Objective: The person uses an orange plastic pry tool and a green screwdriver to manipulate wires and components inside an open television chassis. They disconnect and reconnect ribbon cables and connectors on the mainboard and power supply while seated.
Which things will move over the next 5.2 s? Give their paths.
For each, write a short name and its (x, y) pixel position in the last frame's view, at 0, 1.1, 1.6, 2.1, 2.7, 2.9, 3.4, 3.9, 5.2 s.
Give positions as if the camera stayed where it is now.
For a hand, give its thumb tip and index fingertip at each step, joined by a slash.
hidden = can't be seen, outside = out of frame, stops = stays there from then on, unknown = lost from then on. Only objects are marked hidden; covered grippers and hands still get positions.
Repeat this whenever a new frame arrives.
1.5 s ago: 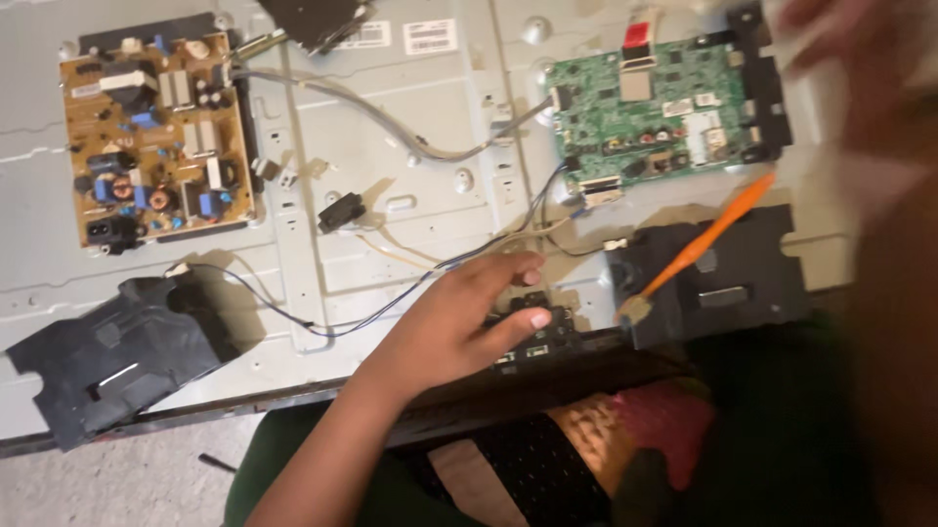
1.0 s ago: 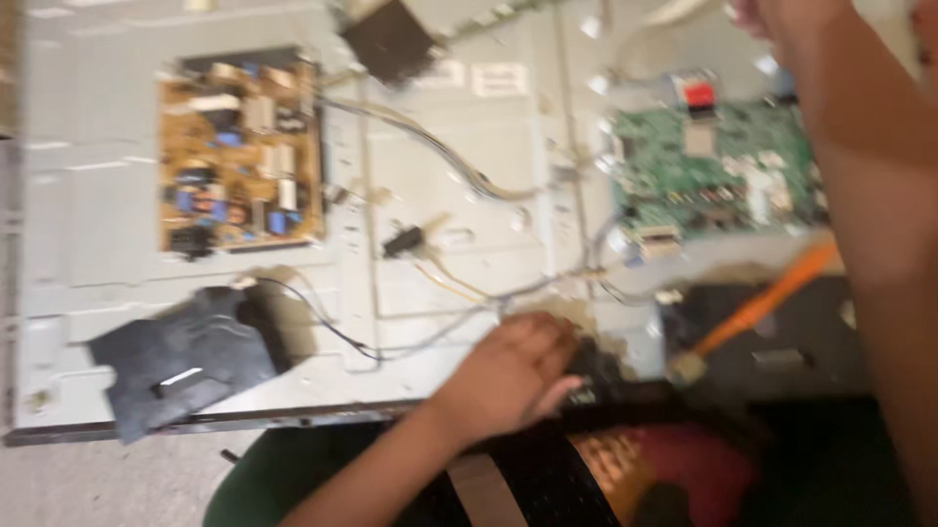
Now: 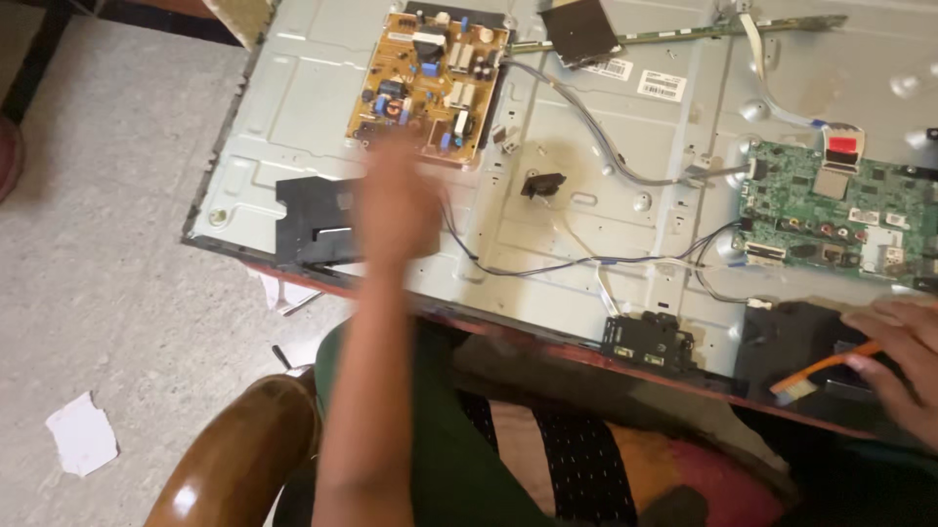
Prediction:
orange toothbrush: (857, 353) (870, 338) (858, 329) outside outside stops
black speaker box: (330, 222) (322, 216) (307, 215) (337, 236) stops
left hand: (425, 186)/(417, 135) (261, 177)/(246, 209) (262, 175)/(242, 185) (406, 204)/(397, 183) (780, 274)/(780, 261) (757, 255)/(752, 253) (751, 285)/(757, 262) (746, 264)/(754, 253) (767, 310)/(763, 259)
right hand: (847, 355)/(855, 315) (881, 319)/(881, 316) (848, 318)/(862, 303) (887, 310)/(898, 297) outside outside (905, 315)/(894, 301) outside (874, 265)/(882, 261)

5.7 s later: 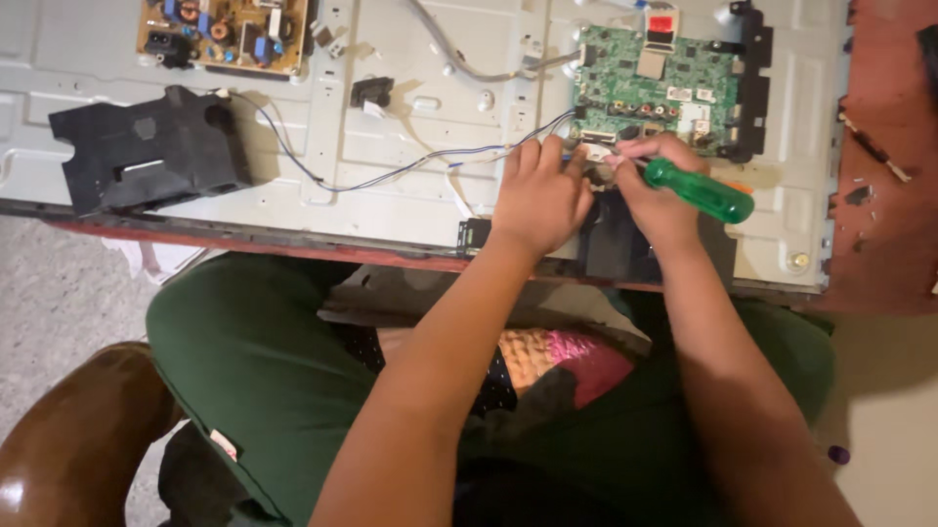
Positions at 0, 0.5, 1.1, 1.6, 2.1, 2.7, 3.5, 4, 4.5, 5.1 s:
green-handled screwdriver: (674, 177) (647, 193) (654, 202) (774, 163) outside outside outside outside (877, 139) (819, 164)
right hand: (620, 156)/(628, 155) (608, 158)/(620, 159) (639, 152)/(645, 156) (716, 121)/(735, 113) (703, 11)/outside outside (721, 0)/outside outside (843, 164)/(855, 157) (798, 201)/(816, 201)

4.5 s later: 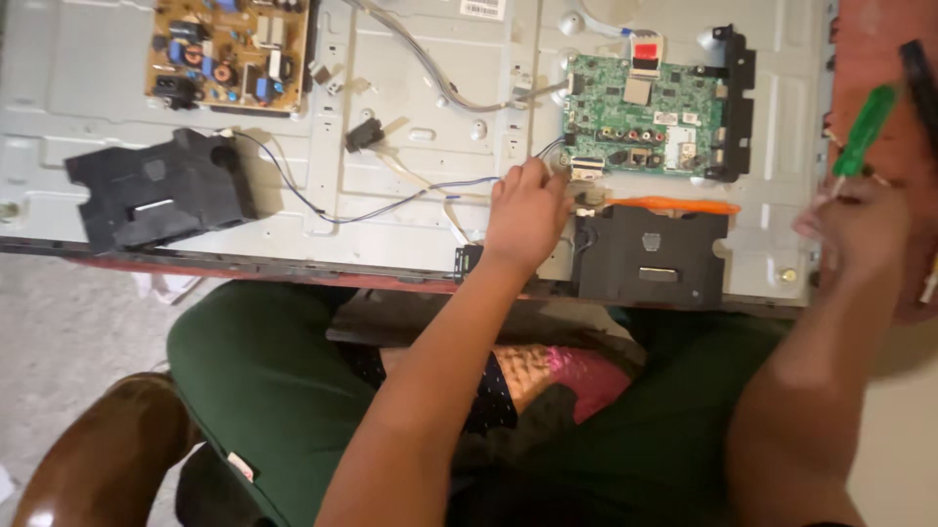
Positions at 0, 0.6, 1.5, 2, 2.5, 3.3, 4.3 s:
green-handled screwdriver: (852, 157) (800, 176) (827, 161) stops
white ribbon cable with red label: (645, 50) (645, 50) (645, 50) (627, 62) (630, 52) (646, 48) (681, 25)
white ribbon cable with blue tip: (585, 174) (582, 182) (578, 178) (574, 187) (579, 194) (577, 199) hidden
small black button module: (363, 135) (363, 135) (379, 115) stops
left hand: (565, 207)/(563, 175) (561, 199)/(556, 184) (538, 208)/(536, 200) (537, 214)/(529, 208) (535, 209)/(525, 206) (533, 211)/(524, 210) (527, 189)/(522, 173)
right hand: (820, 181)/(831, 174) (782, 213)/(800, 212) (733, 103)/(738, 89) (629, 57)/(631, 42) (649, 43)/(651, 41) (646, 53)/(652, 38) (810, 213)/(814, 208)

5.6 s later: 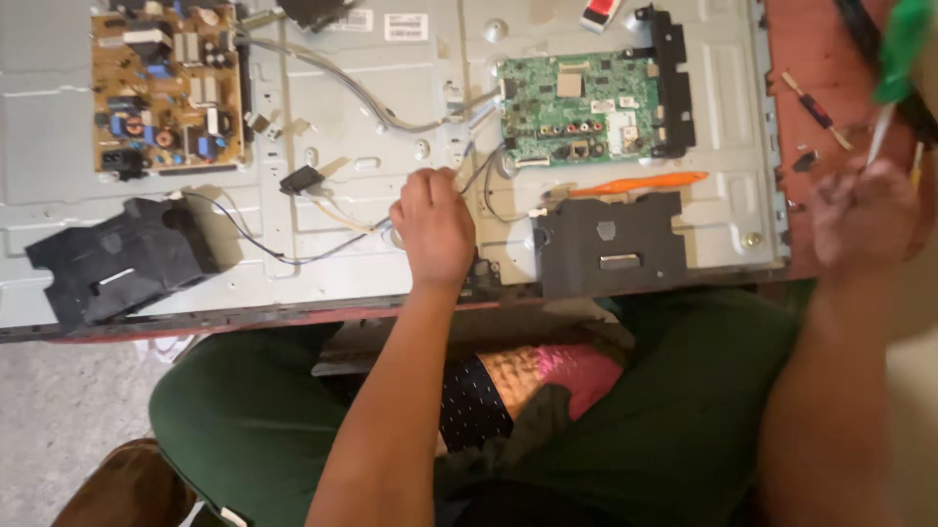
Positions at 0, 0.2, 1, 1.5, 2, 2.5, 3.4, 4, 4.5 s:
orange toothbrush: (630, 186) (630, 186) (630, 186) (630, 186) (696, 105) (640, 105) (696, 111) (688, 201) (689, 138)
green-handled screwdriver: (890, 85) outside (794, 144) (784, 158) stops
beige square heat sink: (570, 85) (570, 85) (570, 85) (570, 85) (570, 85) (568, 74) (530, 89) stops
right hand: (861, 172)/(866, 181) (843, 182)/(842, 174) (813, 199)/(804, 190) (695, 195)/(681, 164) (740, 172)/(737, 170) (680, 156)/(688, 151) (717, 161)/(721, 164) (689, 261)/(711, 269) (692, 190)/(710, 194)

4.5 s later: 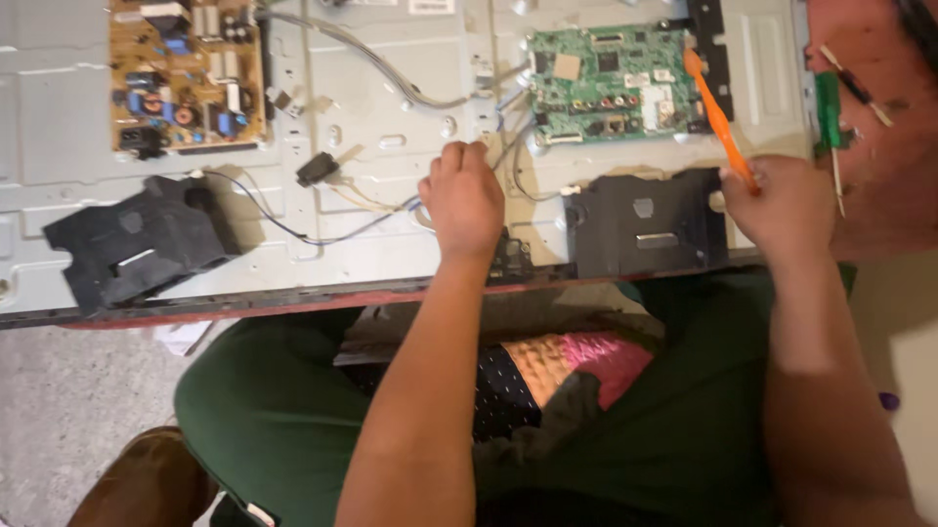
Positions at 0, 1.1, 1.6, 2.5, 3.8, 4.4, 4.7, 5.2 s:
orange toothbrush: (718, 123) (650, 154) (625, 130) (569, 131) (685, 96) (673, 76) (691, 73) (736, 87)
white ribbon cable with blue tip: (511, 102) (499, 87) (547, 96) (501, 89) (566, 160) (580, 173) (586, 178) (624, 165)
small black button module: (317, 168) (317, 168) (342, 118) (386, 100) (407, 94) (413, 98) (418, 106) (435, 133)
left hand: (482, 169)/(483, 150) (469, 176)/(471, 144) (493, 165)/(498, 148) (478, 159)/(476, 141) (523, 175)/(506, 198) (555, 201)/(557, 172) (559, 188)/(561, 179) (610, 181)/(604, 160)
right hand: (722, 174)/(740, 179) (708, 190)/(707, 219) (678, 184)/(676, 214) (614, 207)/(602, 223) (581, 173)/(610, 161) (584, 177)/(622, 174) (596, 180)/(632, 171) (628, 176)/(669, 161)

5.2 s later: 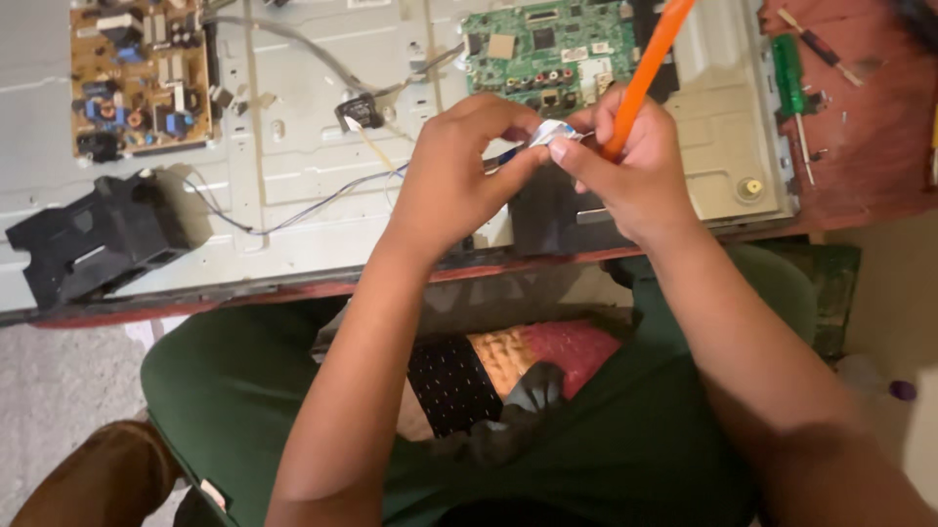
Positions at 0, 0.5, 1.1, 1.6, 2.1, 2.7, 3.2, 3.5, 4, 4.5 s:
orange toothbrush: (660, 44) (662, 39) (631, 35) (650, 90) (632, 91) (639, 94) (614, 94) (591, 109) (594, 92) (556, 107)
white ribbon cable with blue tip: (554, 135) (547, 151) (546, 164) (392, 151) (405, 153) (384, 136) (364, 124) (363, 130) stops
small black button module: (358, 113) (377, 115) (357, 118) (310, 124) (355, 122) (359, 113) stops
left hand: (535, 151)/(527, 129) (527, 146)/(528, 143) (522, 153)/(523, 153) (381, 151)/(373, 154) (407, 151)/(390, 162) (375, 137)/(371, 142) (356, 134)/(363, 136) stops
right hand: (564, 147)/(607, 130) (562, 155)/(603, 135) (572, 160)/(599, 137) (697, 127)/(703, 112) (685, 127)/(682, 131) (673, 133)/(670, 141) (640, 149)/(656, 152) (609, 159)/(623, 160) (600, 153)/(621, 168) (567, 166)/(589, 172)

